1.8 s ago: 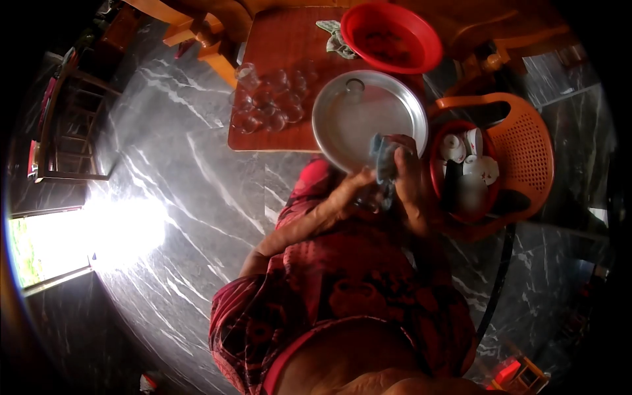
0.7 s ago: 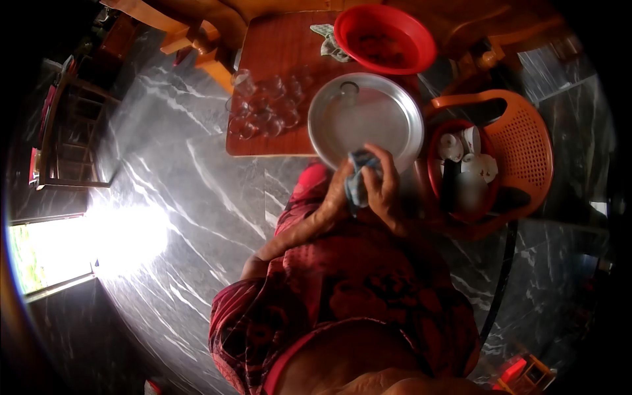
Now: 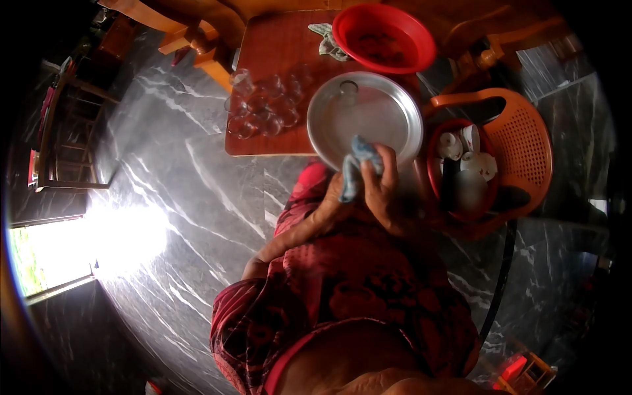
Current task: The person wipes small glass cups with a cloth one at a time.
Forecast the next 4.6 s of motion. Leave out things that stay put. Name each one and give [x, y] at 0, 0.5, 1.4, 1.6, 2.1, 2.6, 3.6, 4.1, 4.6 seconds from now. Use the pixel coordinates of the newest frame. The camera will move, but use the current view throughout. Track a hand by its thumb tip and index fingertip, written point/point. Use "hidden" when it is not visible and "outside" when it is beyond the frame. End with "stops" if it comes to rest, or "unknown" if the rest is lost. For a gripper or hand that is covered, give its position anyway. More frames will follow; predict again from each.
blue patterned cloth: [358, 164] [347, 197] [369, 182] [359, 182] [353, 174] [368, 164] [371, 189] [379, 178] [389, 173]
small clear glass cup: [354, 186] [351, 185] [365, 181] [361, 179] [351, 183] [359, 181] [350, 189] [366, 194] [370, 188]
left hand: [348, 170]/[364, 163] [337, 150]/[355, 159] [361, 165]/[371, 161] [352, 159]/[366, 158] [336, 150]/[352, 155] [353, 158]/[363, 158] [348, 162]/[356, 167] [369, 191]/[364, 167] [368, 179]/[362, 163]
right hand: [365, 161]/[371, 146] [355, 202]/[350, 194] [370, 145]/[372, 142] [365, 153]/[376, 137] [343, 187]/[364, 150] [368, 160]/[369, 156] [365, 198]/[371, 187] [379, 176]/[376, 167] [393, 169]/[392, 157]

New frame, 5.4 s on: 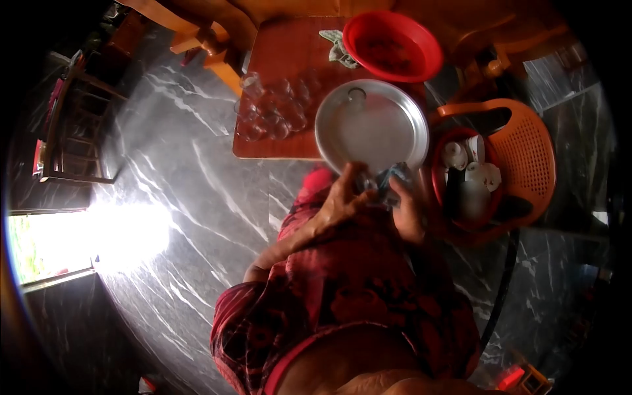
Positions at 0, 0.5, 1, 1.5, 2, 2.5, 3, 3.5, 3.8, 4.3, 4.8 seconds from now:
blue patterned cloth: [394, 181] [384, 193] [394, 180] [383, 204] [386, 193] [383, 199] [378, 210] [383, 196] [372, 208] [384, 198] [386, 196]
small clear glass cup: [372, 188] [364, 198] [364, 199] [368, 206] [373, 196] [368, 198] [366, 204] [367, 196] [364, 203] [367, 200] [365, 195]
left hand: [375, 190]/[366, 165] [356, 166]/[371, 190] [348, 171]/[364, 187] [362, 186]/[373, 191] [375, 213]/[364, 182] [362, 188]/[367, 169] [359, 191]/[360, 180] [365, 198]/[352, 171] [357, 185]/[360, 173] [367, 207]/[353, 178] [356, 183]/[357, 166]
right hand: [394, 177]/[391, 167] [375, 203]/[381, 187] [398, 197]/[393, 164] [378, 199]/[378, 185] [373, 195]/[377, 183] [371, 194]/[376, 180] [366, 196]/[367, 185] [368, 200]/[363, 184] [368, 196]/[370, 181] [363, 192]/[369, 185] [366, 189]/[374, 179]

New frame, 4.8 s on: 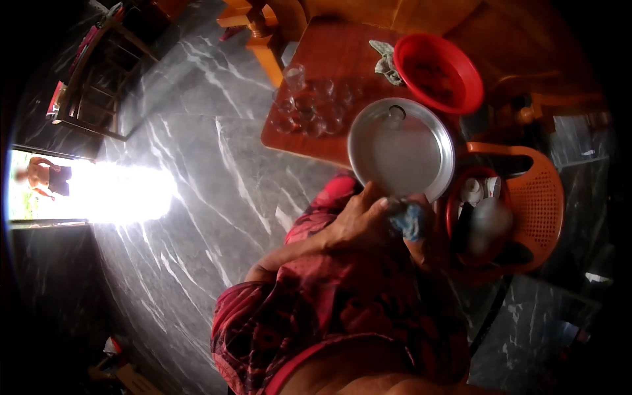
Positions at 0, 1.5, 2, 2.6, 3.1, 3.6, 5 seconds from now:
blue patterned cloth: [409, 219] [393, 229] [410, 219] [397, 230] [407, 228] [393, 232] [396, 230]
left hand: [389, 202]/[390, 185] [386, 210]/[382, 185] [395, 229]/[382, 183] [388, 212]/[383, 184] [397, 232]/[393, 195] [385, 202]/[394, 194] [389, 210]/[392, 187]
right hand: [392, 208]/[402, 201] [390, 218]/[389, 206] [401, 210]/[404, 201] [392, 218]/[394, 208] [403, 212]/[402, 197] [408, 223]/[400, 210] [400, 221]/[401, 205]

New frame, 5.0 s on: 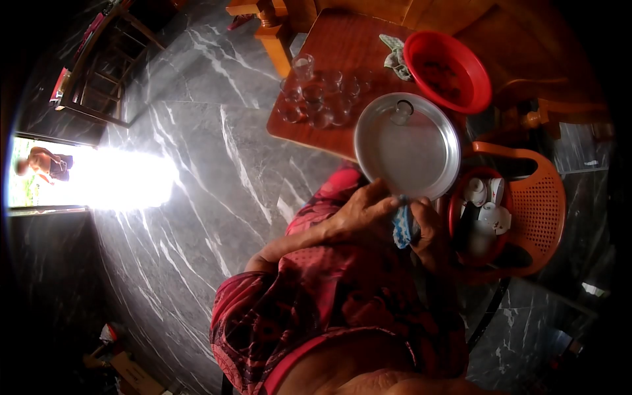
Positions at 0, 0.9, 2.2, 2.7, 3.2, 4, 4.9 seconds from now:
blue patterned cloth: [402, 224] [417, 222] [405, 223] [408, 208] [414, 189] [415, 190] [411, 185]
small clear glass cup: [392, 217] [401, 213] [394, 218] [381, 194] [380, 195] [386, 176] [393, 194]
left hand: [396, 203]/[399, 180] [396, 203]/[394, 179] [391, 228]/[404, 193] [375, 161]/[395, 173] [385, 188]/[393, 182] [394, 201]/[392, 161] [392, 206]/[398, 171]
right hand: [406, 215]/[408, 199] [411, 212]/[417, 199] [405, 218]/[406, 204] [403, 189]/[402, 172] [411, 184]/[411, 179] [409, 187]/[413, 171] [411, 176]/[410, 174]

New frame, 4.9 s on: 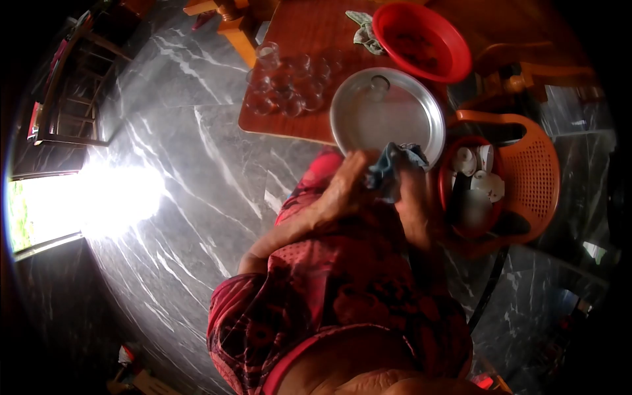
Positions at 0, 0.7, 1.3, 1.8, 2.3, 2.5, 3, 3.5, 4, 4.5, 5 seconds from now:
blue patterned cloth: [395, 166] [389, 168] [394, 165] [393, 169] [394, 169] [397, 170] [404, 176] [400, 195] [408, 197] [417, 191] [386, 195]
small clear glass cup: [376, 178] [371, 181] [375, 173] [374, 179] [380, 180] [384, 180] [386, 176] [364, 115] [373, 107] stops
left hand: [377, 190]/[379, 153] [379, 189]/[375, 156] [384, 189]/[376, 155] [379, 190]/[377, 157] [377, 189]/[382, 160] [381, 193]/[388, 162] [390, 188]/[386, 160] [369, 120]/[370, 113] [374, 121]/[367, 96] [339, 103]/[314, 83] [324, 97]/[296, 80]
right hand: [394, 156]/[392, 154] [382, 177]/[391, 159] [399, 155]/[400, 152] [387, 173]/[387, 160] [391, 162]/[389, 156] [399, 160]/[395, 156] [424, 164]/[410, 156] [435, 190]/[414, 168] [445, 190]/[418, 171] [460, 181]/[428, 160] [393, 212]/[395, 201]

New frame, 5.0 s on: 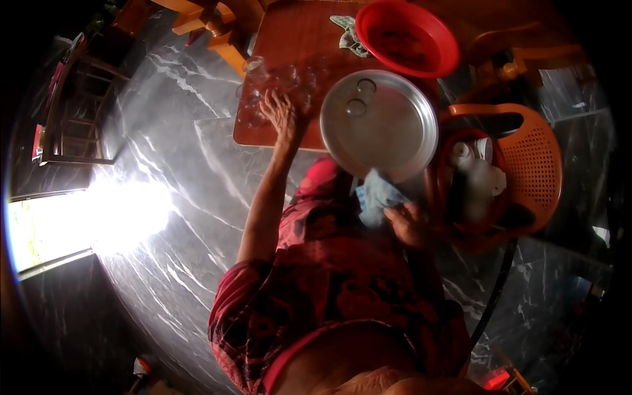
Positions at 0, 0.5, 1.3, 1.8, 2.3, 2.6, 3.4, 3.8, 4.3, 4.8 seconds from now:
blue patterned cloth: [379, 198] [401, 173] [409, 148] [390, 169] [396, 152] [386, 162] [406, 162] [384, 193] [384, 192] [384, 211]
small clear glass cup: [298, 107] [338, 133] [365, 185] [387, 164] [380, 160] [381, 158] [377, 178] [368, 183] [375, 185] [372, 192]
left hand: [311, 106]/[283, 92] [315, 130]/[343, 122] [356, 151]/[385, 170] [373, 148]/[388, 153] [367, 145]/[378, 147] [368, 145]/[374, 140] [378, 188]/[380, 160] [363, 162]/[360, 153] [380, 172]/[376, 170] [384, 194]/[375, 171]
right hand: [387, 215]/[389, 204] [389, 193]/[399, 170] [410, 150]/[412, 137] [394, 165]/[411, 140] [399, 156]/[394, 131] [380, 166]/[403, 138] [406, 163]/[417, 142] [397, 201]/[391, 187] [384, 185]/[384, 158] [364, 187]/[368, 180]

